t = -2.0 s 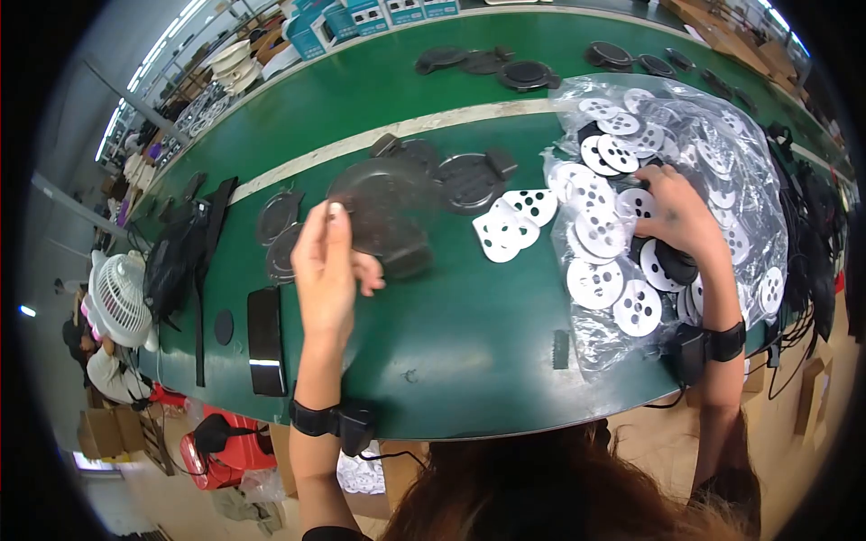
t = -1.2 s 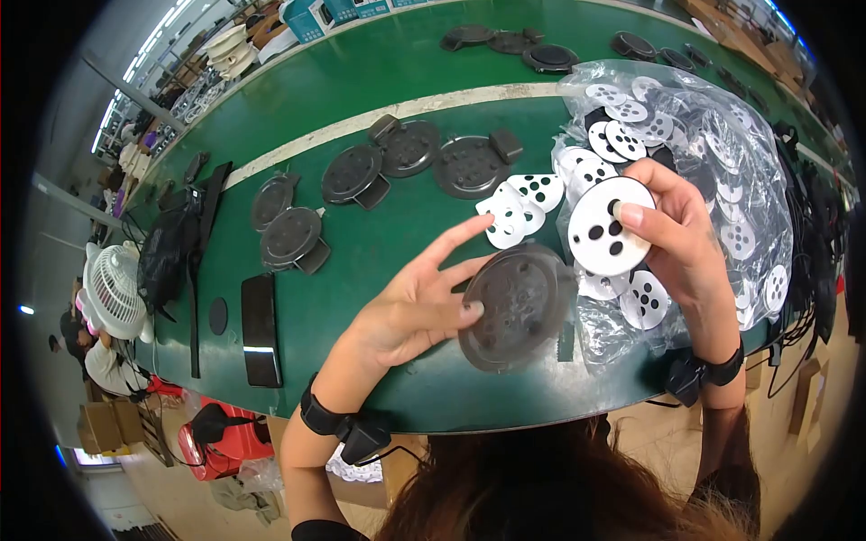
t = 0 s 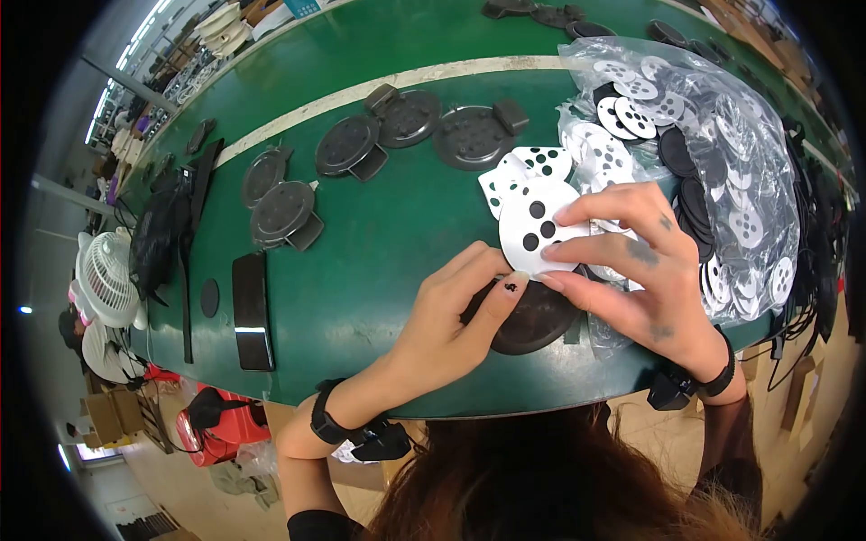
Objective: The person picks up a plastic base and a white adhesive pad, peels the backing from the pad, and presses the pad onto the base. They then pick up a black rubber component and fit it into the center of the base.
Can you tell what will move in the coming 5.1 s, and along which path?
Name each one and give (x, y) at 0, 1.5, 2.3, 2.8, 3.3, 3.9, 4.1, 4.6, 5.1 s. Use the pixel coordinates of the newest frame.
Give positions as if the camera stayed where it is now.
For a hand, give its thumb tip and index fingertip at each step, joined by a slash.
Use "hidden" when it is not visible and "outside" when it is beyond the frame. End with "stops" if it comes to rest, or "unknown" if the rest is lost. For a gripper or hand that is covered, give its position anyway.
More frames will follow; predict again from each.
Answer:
smoky round plastic base: (528, 318) (509, 313) (511, 373) (509, 363) (507, 388) (509, 349) (501, 273) (512, 256) (509, 267)
black round adhesive pad with holes: (544, 227) (628, 156) (556, 277) (555, 287) (559, 299) (606, 235) (629, 187) (585, 237) (561, 248)
white backing paper with holes: (544, 227) (658, 148) (593, 223) (632, 130) (549, 168) stops
left hand: (517, 283)/(521, 275) (499, 280)/(512, 268) (502, 270)/(507, 305) (505, 282)/(490, 311) (497, 288)/(500, 315) (468, 251)/(512, 280) (425, 230)/(475, 220) (484, 286)/(493, 223) (501, 302)/(508, 238)
right hand: (570, 280)/(567, 250) (672, 144)/(661, 137) (634, 201)/(618, 203) (681, 127)/(644, 106) (623, 251)/(531, 255) (653, 167)/(552, 196) (687, 142)/(600, 150) (598, 201)/(585, 196) (578, 222)/(575, 211)

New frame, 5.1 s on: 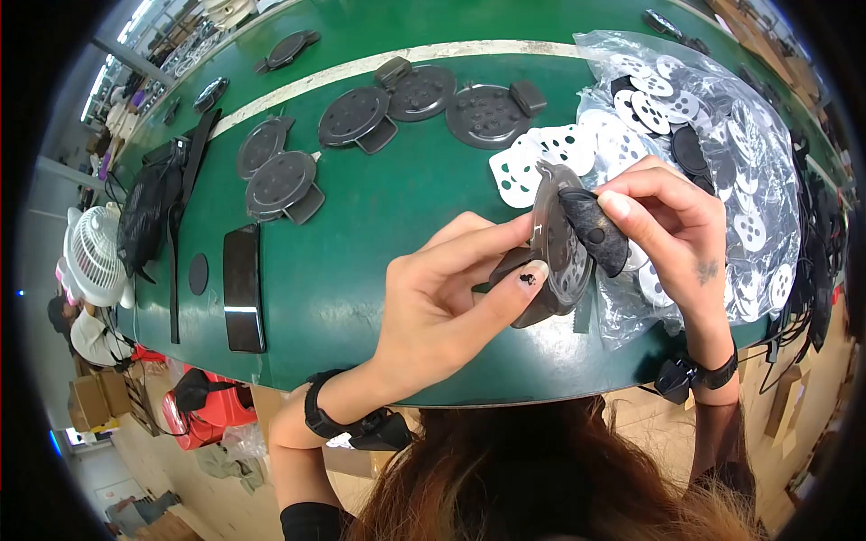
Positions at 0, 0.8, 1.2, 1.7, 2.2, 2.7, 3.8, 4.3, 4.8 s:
smoky round plastic base: (556, 243) (560, 231) (568, 278) outside outside outside hidden hidden hidden
smoky round plastic base: (486, 115) (486, 115) (486, 115) (486, 115) (470, 156) (471, 187) (520, 341) (523, 346) (522, 353)
black round adhesive pad with holes: (595, 230) (575, 226) (569, 276) outside outside outside hidden hidden hidden
black round adhesive pad with holes: hidden hidden hidden hidden hidden (672, 145) (544, 213) (535, 230) (538, 227)
white backing paper with holes: hidden hidden hidden hidden hidden (675, 145) (547, 210) (539, 228) (542, 224)
left hand: (527, 284)/(538, 217) (538, 267)/(519, 183) (529, 267)/(539, 205) (476, 196)/(482, 142) (470, 191)/(464, 161) (373, 131)/(435, 140) (534, 273)/(537, 255) (535, 280)/(537, 268) (543, 279)/(534, 270)
right hand: (607, 206)/(604, 195) (574, 245)/(598, 175) (606, 254)/(594, 256) (700, 119)/(671, 99) (658, 187)/(656, 166) (686, 140)/(683, 126) (570, 272)/(579, 245) (576, 280)/(575, 254) (578, 282)/(586, 265)

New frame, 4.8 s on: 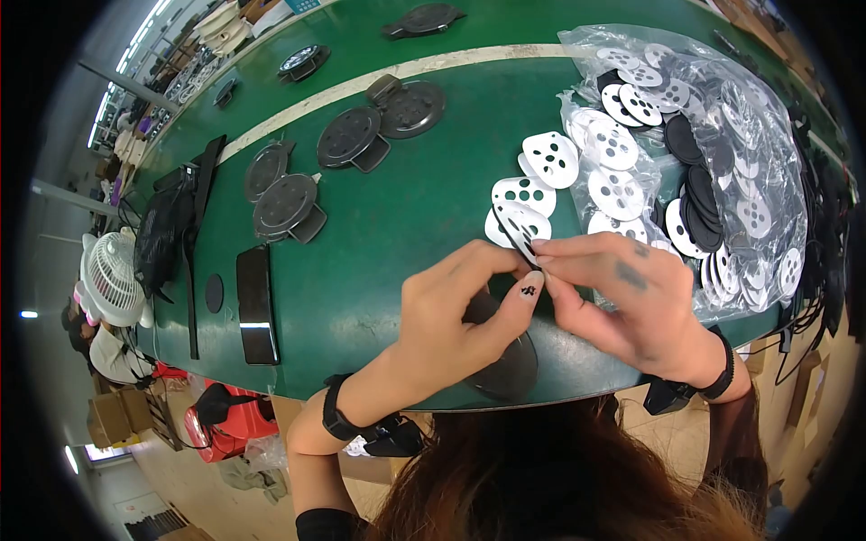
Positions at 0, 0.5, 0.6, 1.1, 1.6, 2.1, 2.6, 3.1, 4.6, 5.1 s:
smoky round plastic base: (503, 357) (481, 373) (477, 372) (477, 388) (476, 393) (507, 255) (525, 204) (481, 219) (521, 295) (524, 291)
black round adhesive pad with holes: (516, 234) (556, 224) (551, 218) (588, 256) (611, 303) (653, 162) (615, 193) (621, 195) (561, 268) (563, 267)
white backing paper with holes: (518, 231) (620, 150) (620, 130) (587, 162) (547, 201) stops
left hand: (525, 284)/(515, 277) (510, 271)/(511, 277) (507, 268)/(506, 279) (522, 295)/(520, 302) (535, 311)/(538, 307) (446, 211)/(499, 209) (460, 223)/(485, 190) (393, 187)/(485, 175) (478, 383)/(501, 205) (505, 373)/(507, 209)
right hand: (559, 286)/(563, 269) (664, 147)/(657, 135) (659, 138)/(650, 123) (665, 202)/(559, 228) (698, 303)/(538, 274) (697, 157)/(622, 127) (643, 183)/(611, 155) (660, 170)/(598, 159) (595, 260)/(584, 242) (592, 260)/(585, 242)

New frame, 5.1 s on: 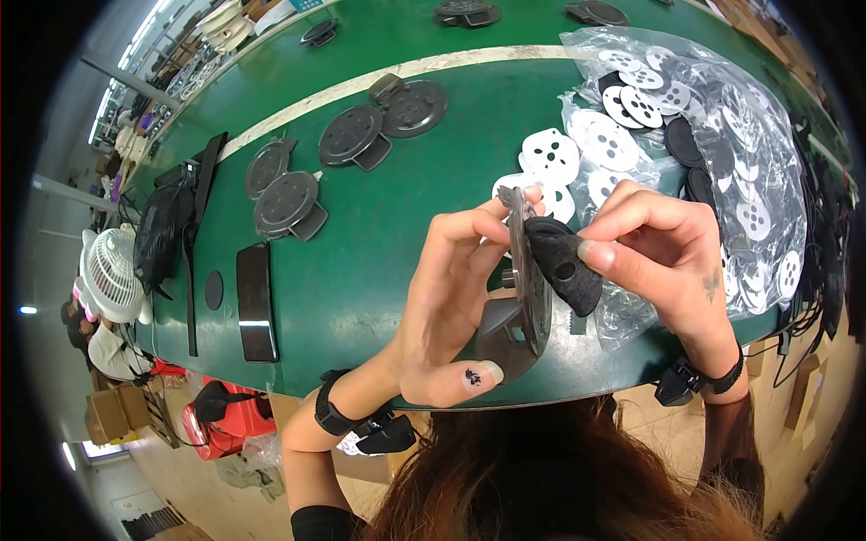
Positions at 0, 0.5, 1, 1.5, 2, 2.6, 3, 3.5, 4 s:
smoky round plastic base: (525, 288) (522, 276) (544, 276) (565, 296) outside stops
smoky round plastic base: (352, 134) (352, 134) (352, 134) (352, 134) (377, 140) (445, 179) (459, 294) (489, 383) (512, 365)
black round adhesive pad with holes: (564, 265) (555, 252) (558, 280) (560, 298) outside stops
white-backed round adhesive pad: hidden hidden hidden hidden hidden hidden (628, 117) (548, 221) (533, 226)
left hand: (507, 370)/(509, 208) (499, 370)/(502, 197) (538, 340)/(525, 228) (478, 236)/(489, 205) (407, 196)/(391, 165) (425, 190)/(405, 181) (403, 194)/(435, 201) (511, 273)/(531, 264) (515, 279)/(520, 278)
right hand: (593, 259)/(585, 241) (582, 285)/(575, 223) (537, 312)/(569, 201) (594, 266)/(578, 266) (679, 104)/(648, 88) (641, 173)/(644, 145) (648, 128)/(654, 93) (579, 241)/(575, 202) (563, 278)/(559, 246)

